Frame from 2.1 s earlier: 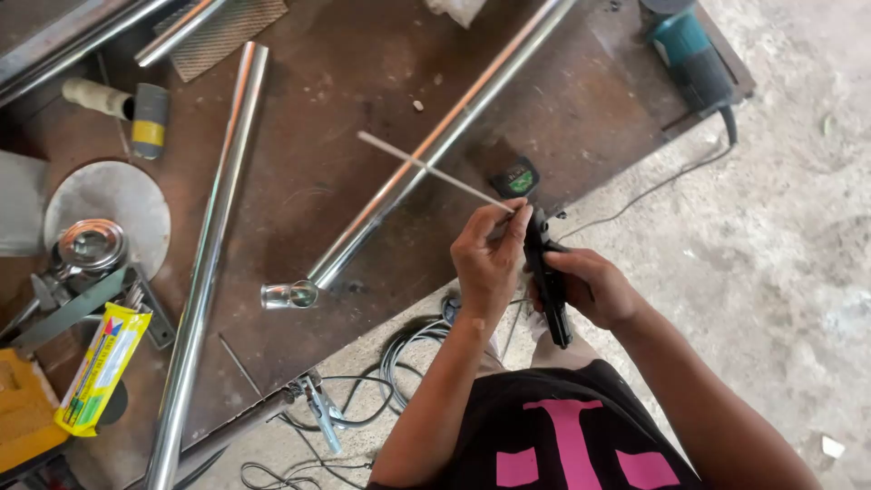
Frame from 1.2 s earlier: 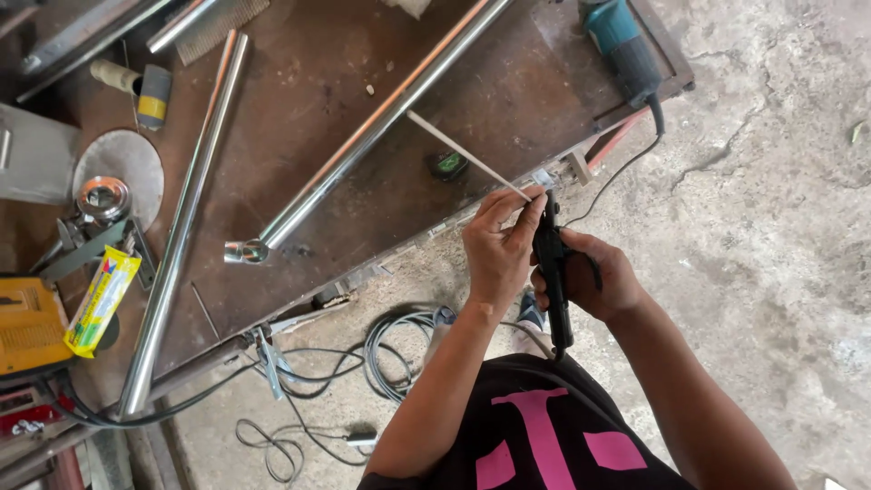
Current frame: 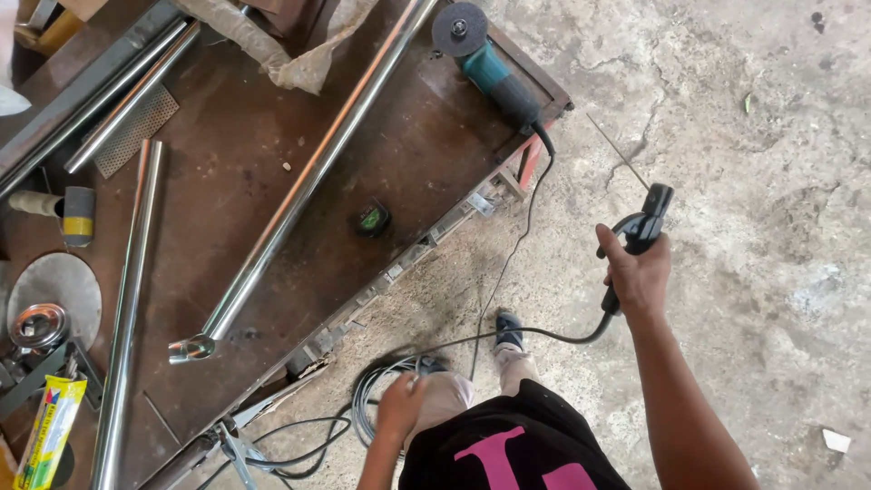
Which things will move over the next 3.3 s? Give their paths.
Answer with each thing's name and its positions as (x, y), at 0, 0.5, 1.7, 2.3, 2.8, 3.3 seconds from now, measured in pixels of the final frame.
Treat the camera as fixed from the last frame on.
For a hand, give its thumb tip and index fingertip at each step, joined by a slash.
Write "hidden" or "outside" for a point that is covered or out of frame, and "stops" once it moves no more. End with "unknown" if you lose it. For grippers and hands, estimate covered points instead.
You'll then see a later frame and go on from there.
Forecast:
black electrode holder: (637, 242) (610, 224) (450, 363) (293, 418) (279, 429) (292, 425)
thin welding rod: (618, 151) (583, 145) hidden (232, 441) (229, 449) (234, 443)
left hand: (424, 379)/(419, 376) (400, 463)/(402, 472) (429, 452)/(434, 457) outside outside outside
right hand: (599, 230)/(632, 236) (565, 222)/(608, 222) (449, 408)/(449, 365) (309, 463)/(306, 414) (296, 475)/(291, 425) (303, 472)/(295, 425)

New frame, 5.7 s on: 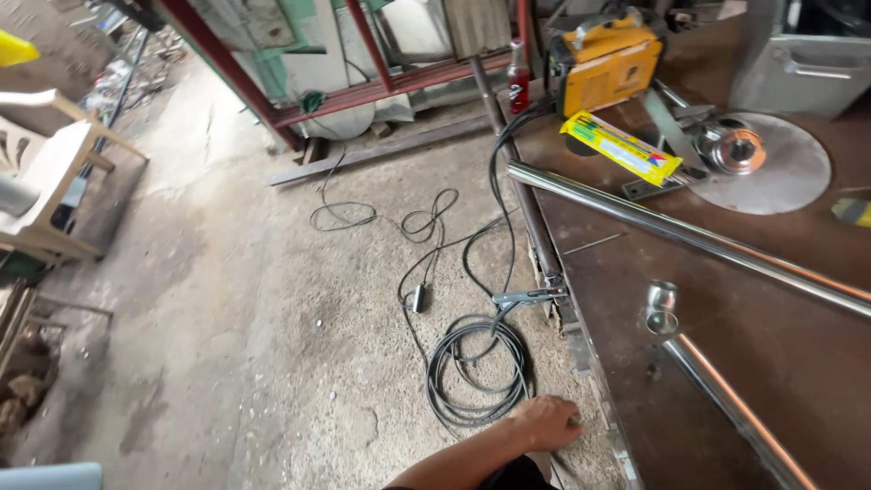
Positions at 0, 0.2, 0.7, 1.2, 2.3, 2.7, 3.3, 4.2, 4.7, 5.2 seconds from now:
stainless steel elbow fitting: (660, 308) (660, 308) (628, 349) (603, 350) (583, 337) (588, 336) (597, 335) stops
long stainless steel pipe: (742, 425) (742, 425) (742, 425) (742, 425) outside outside outside outside outside outside
left hand: (582, 425)/(571, 422) (607, 382)/(595, 389) (612, 381)/(649, 358) (605, 395)/(625, 388) (570, 352)/(590, 329) (569, 351)/(588, 326) (574, 350)/(584, 325) (578, 352)/(585, 326) (580, 342)/(582, 331) (598, 361)/(585, 325)

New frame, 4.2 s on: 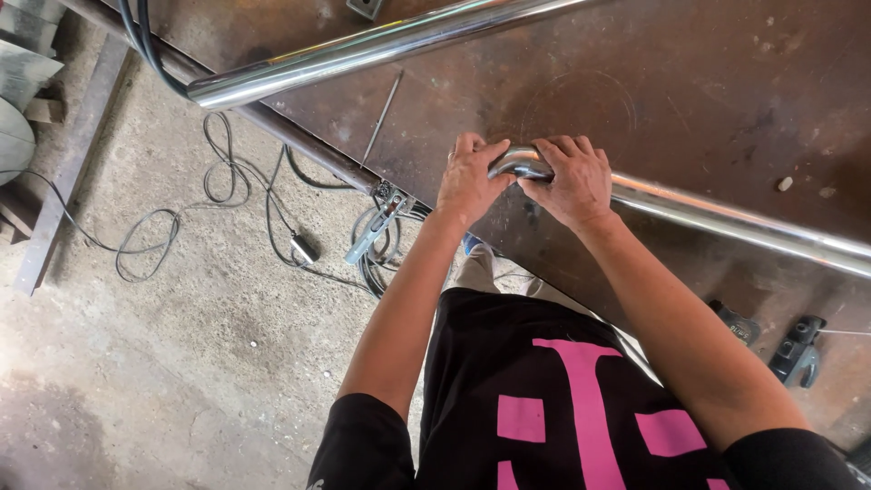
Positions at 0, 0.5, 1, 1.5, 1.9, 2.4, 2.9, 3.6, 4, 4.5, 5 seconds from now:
stainless steel elbow fitting: (512, 159) (513, 157) (512, 154) (505, 160) (489, 152) (494, 147) (494, 148) (484, 147) (479, 151) (485, 121) (487, 116)
long stainless steel pipe: (787, 238) (791, 235) (803, 230) outside outside (798, 240) (783, 244) (761, 263) (752, 267) (744, 281) (749, 266)
left hand: (511, 180)/(505, 144) (507, 168)/(503, 153) (535, 176)/(501, 146) (514, 182)/(490, 157) (514, 174)/(484, 151) (530, 166)/(491, 140) (528, 166)/(490, 142) (529, 163)/(491, 137) (533, 162)/(486, 140) (501, 141)/(457, 144) (488, 139)/(470, 106)
right hand: (530, 181)/(535, 144) (530, 176)/(536, 140) (538, 175)/(530, 140) (528, 179)/(525, 148) (514, 162)/(508, 134) (525, 187)/(525, 131) (531, 165)/(522, 135) (530, 166)/(516, 129) (536, 165)/(527, 134) (527, 174)/(530, 130) (524, 173)/(528, 132)

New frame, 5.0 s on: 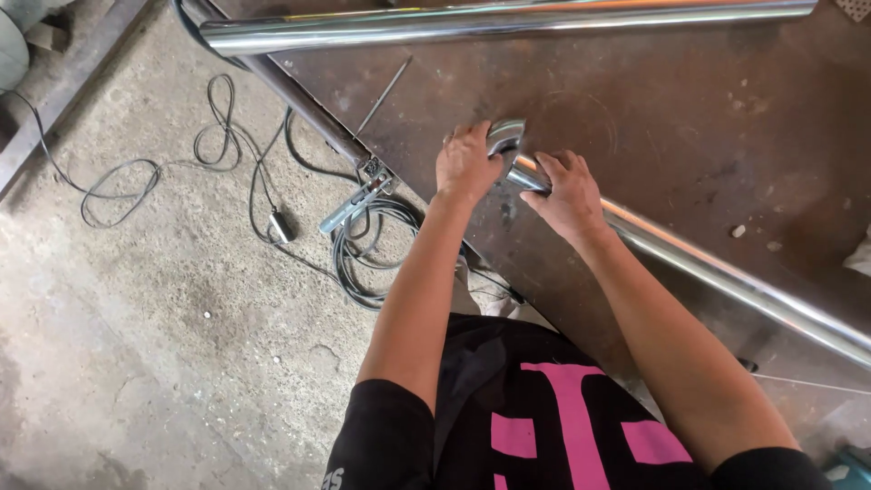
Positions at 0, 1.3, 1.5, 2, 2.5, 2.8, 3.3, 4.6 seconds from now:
stainless steel elbow fitting: (501, 136) (509, 164) (508, 167) (507, 167) (507, 166) (508, 165) (502, 168) (498, 162)
long stainless steel pipe: (742, 287) (753, 301) (753, 305) (750, 306) (750, 305) (752, 304) (752, 304) (743, 301)
left hand: (497, 158)/(485, 125) (491, 188)/(488, 153) (488, 188)/(487, 153) (488, 191)/(488, 156) (488, 188)/(488, 155) (489, 188)/(489, 154) (488, 190)/(488, 157) (527, 217)/(516, 172)

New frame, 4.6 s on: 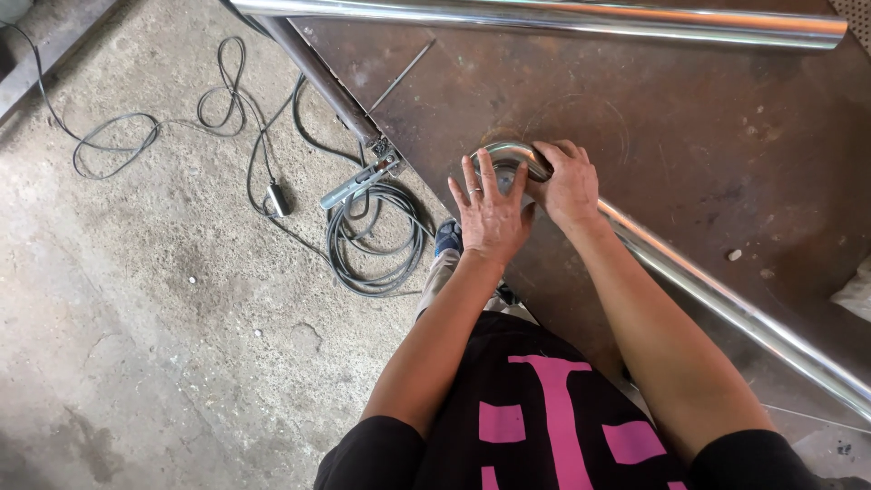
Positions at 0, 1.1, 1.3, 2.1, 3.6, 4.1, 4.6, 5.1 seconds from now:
stainless steel elbow fitting: (506, 152) (523, 163) (514, 162) stops
long stainless steel pipe: (738, 312) (738, 284) (722, 275) (717, 264) (713, 267) stops
left hand: (531, 210)/(524, 163) (515, 178)/(533, 150) (512, 183)/(529, 151) (512, 189)/(533, 151) (507, 190)/(529, 155) stops
right hand: (522, 178)/(536, 146) (528, 186)/(541, 148) (546, 206)/(566, 168) (559, 211)/(582, 174) (524, 190)/(542, 158) (528, 173)/(539, 158) stops

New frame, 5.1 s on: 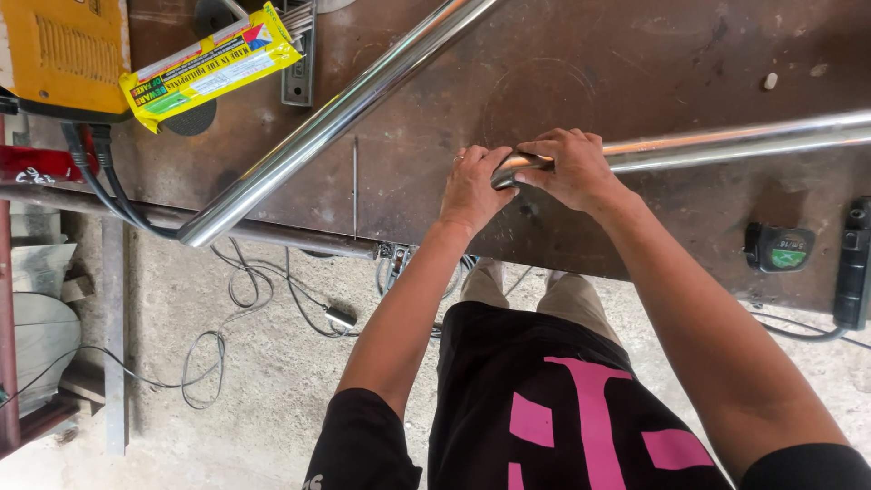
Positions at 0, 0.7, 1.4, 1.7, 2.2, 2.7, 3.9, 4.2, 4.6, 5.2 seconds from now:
black electrode holder: (855, 265) (855, 265) outside outside outside (834, 358) (542, 339) (522, 335) (524, 356) (517, 345)
thin welding rod: hidden hidden hidden hidden hidden (791, 115) (440, 297) (431, 292) (424, 315) (421, 316)
right hand: (518, 178)/(520, 150) (515, 175)/(523, 152) (868, 280)/(869, 280) outside outside (827, 385)/(806, 364) (567, 360)/(582, 362) (540, 357)/(551, 350) (554, 381)/(562, 373) (540, 369)/(552, 359)

